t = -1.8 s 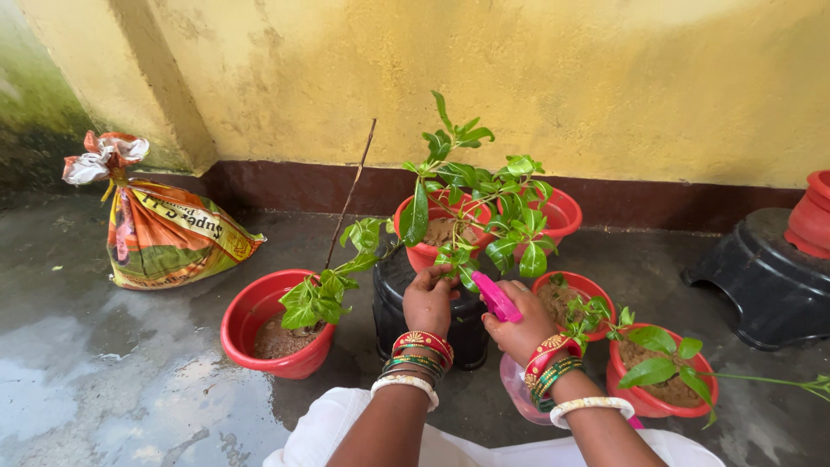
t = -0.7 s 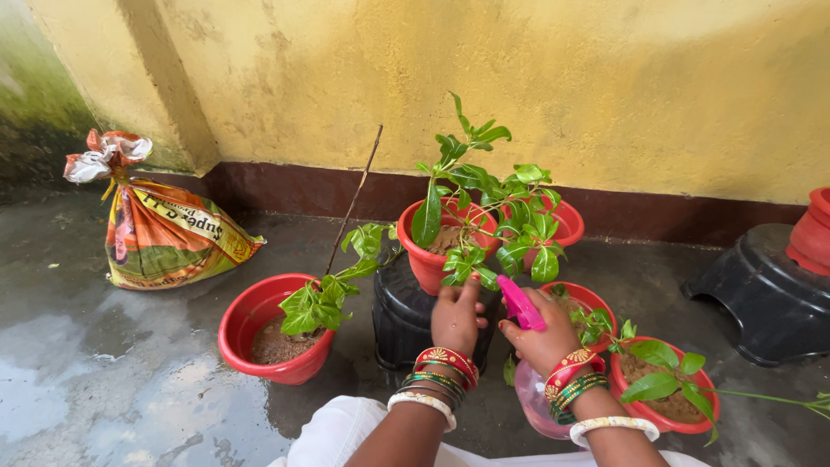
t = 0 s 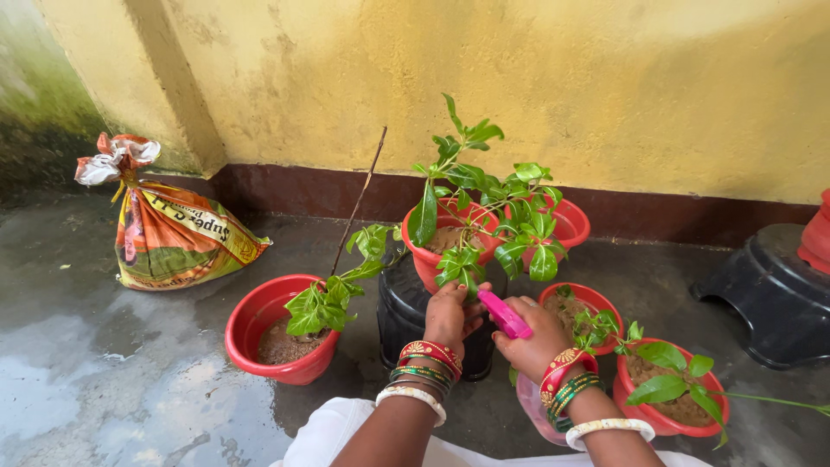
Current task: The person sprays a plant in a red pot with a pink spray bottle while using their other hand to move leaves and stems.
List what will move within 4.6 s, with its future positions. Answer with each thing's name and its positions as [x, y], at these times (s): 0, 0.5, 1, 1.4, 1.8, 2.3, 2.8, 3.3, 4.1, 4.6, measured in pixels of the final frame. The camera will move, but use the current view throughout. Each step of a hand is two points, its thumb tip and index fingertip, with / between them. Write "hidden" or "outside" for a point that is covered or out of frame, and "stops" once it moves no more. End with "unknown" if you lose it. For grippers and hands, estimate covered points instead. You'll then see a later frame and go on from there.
pink spray bottle: [516, 330] [517, 327] [518, 324] [516, 328] [516, 320] [504, 314] [531, 316] [571, 331] [547, 329] [541, 329]
left hand: [460, 287]/[473, 278] [446, 275]/[434, 264] [463, 286]/[457, 262] [456, 273]/[443, 246] [460, 286]/[455, 247] [404, 261]/[416, 250] [442, 264]/[448, 268] [511, 268]/[506, 266] [491, 264]/[492, 258] [488, 268]/[484, 267]
right hand: [495, 338]/[496, 317] [496, 331]/[498, 310] [495, 327]/[497, 304] [491, 334]/[499, 306] [495, 322]/[500, 302] [473, 311]/[484, 284] [501, 311]/[514, 282] [540, 326]/[547, 300] [521, 327]/[525, 304] [516, 326]/[518, 305]

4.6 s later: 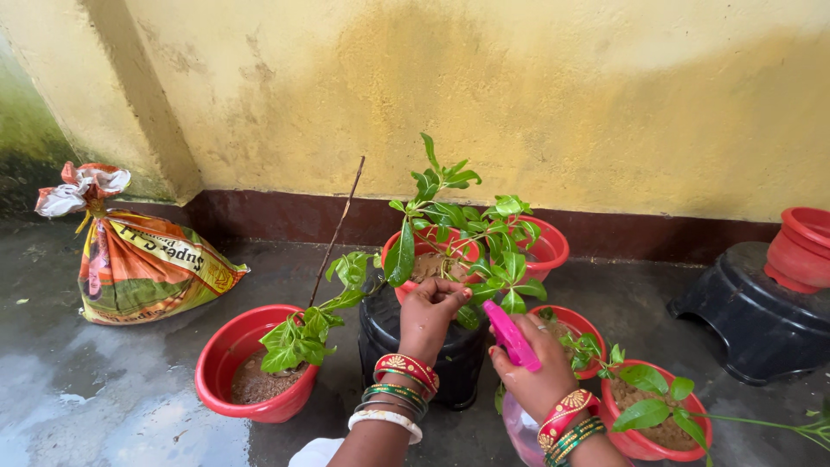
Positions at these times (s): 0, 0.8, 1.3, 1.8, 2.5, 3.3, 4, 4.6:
pink spray bottle: [520, 353] [557, 343] [553, 341] [546, 340] [548, 344] [548, 345] [542, 357] [549, 350]
left hand: [467, 292]/[463, 290] [528, 270]/[502, 258] [506, 284]/[502, 269] [501, 268]/[511, 254] [494, 267]/[506, 258] [511, 285]/[498, 271] [502, 274]/[495, 270] [498, 310]/[471, 307]
right hand: [495, 351]/[497, 329] [530, 332]/[538, 305] [523, 333]/[535, 305] [516, 334]/[525, 308] [520, 336]/[531, 308] [518, 345]/[528, 325] [515, 352]/[520, 328] [521, 351]/[532, 328]

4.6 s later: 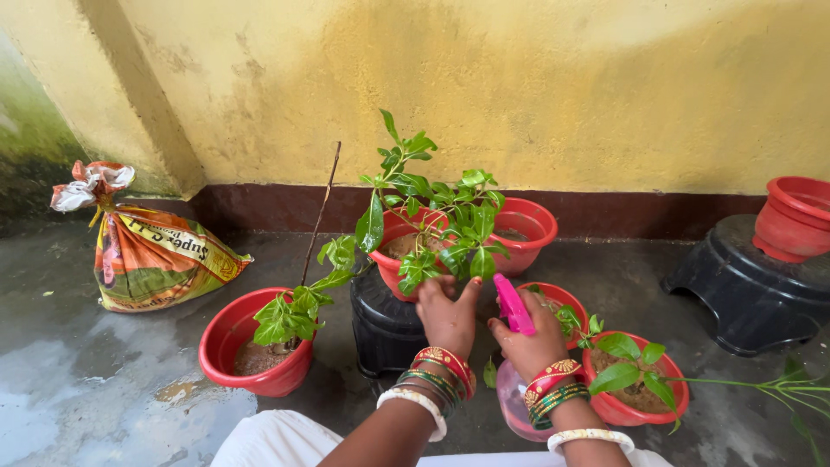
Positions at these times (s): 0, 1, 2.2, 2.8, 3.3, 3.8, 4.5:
pink spray bottle: [519, 320] [520, 323] [532, 316] [516, 322] [514, 319] [513, 318] [498, 322]
left hand: [474, 286]/[451, 284] [473, 282]/[478, 277] [479, 263]/[479, 256] [459, 269]/[461, 257] [466, 277]/[463, 267] [449, 290]/[447, 277] [410, 284]/[403, 279]
right hand: [492, 322]/[504, 301] [491, 325]/[502, 304] [500, 316]/[510, 299] [489, 326]/[497, 304] [487, 321]/[497, 298] [484, 322]/[491, 300] [469, 323]/[474, 299]

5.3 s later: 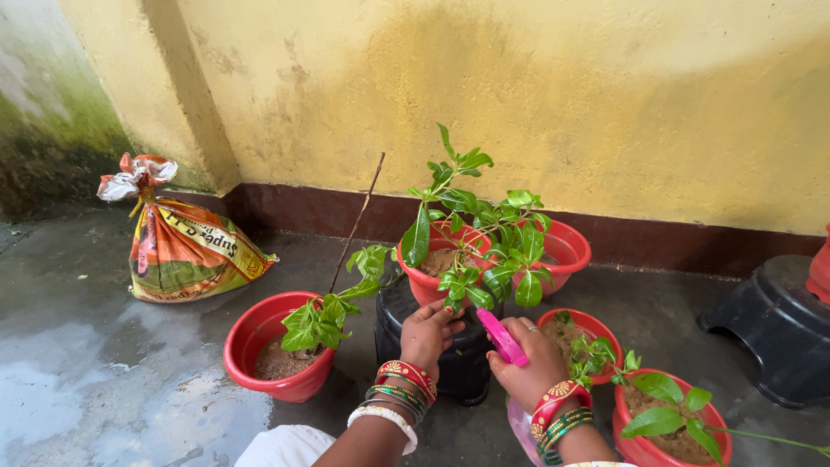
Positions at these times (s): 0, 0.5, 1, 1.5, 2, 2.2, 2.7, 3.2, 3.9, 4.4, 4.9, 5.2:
left hand: [450, 308]/[454, 301] [447, 316]/[453, 305] [449, 320]/[458, 304] [434, 313]/[454, 301] [431, 307]/[454, 303] [433, 307]/[456, 304] [441, 305]/[430, 282] [468, 317]/[446, 271] [478, 326]/[456, 277] [476, 321]/[456, 279] stops

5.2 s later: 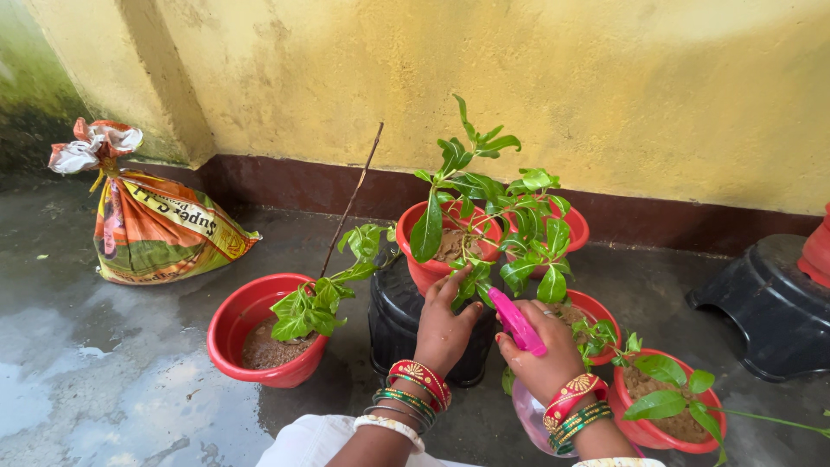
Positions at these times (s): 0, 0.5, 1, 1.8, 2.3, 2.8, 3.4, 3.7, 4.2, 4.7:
left hand: [480, 307]/[467, 265] [472, 308]/[443, 257] [474, 299]/[481, 295] [482, 303]/[475, 283] [481, 326]/[470, 290] [484, 328]/[470, 285] [468, 309]/[453, 280] [473, 306]/[445, 268] [461, 293]/[455, 272] [448, 280]/[435, 259]

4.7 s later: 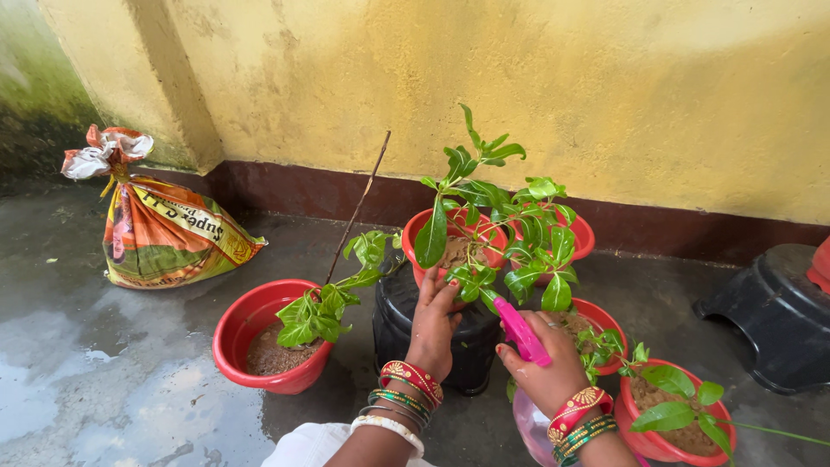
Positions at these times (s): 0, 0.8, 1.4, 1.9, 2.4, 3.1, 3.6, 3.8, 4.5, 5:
pink spray bottle: [530, 348] [526, 346] [529, 347] [534, 347] [535, 349] [500, 330] stops
left hand: [452, 285]/[439, 264] [449, 287]/[433, 264] [444, 282]/[436, 263] [451, 285]/[437, 266] [466, 296]/[459, 270] [428, 261]/[436, 251] [438, 274]/[441, 255] [442, 274]/[445, 252] stops
right hand: [500, 350]/[507, 325] [500, 346]/[505, 321] [501, 346]/[506, 324] [505, 345]/[511, 324] [506, 348]/[512, 324] [465, 322]/[475, 289] stops

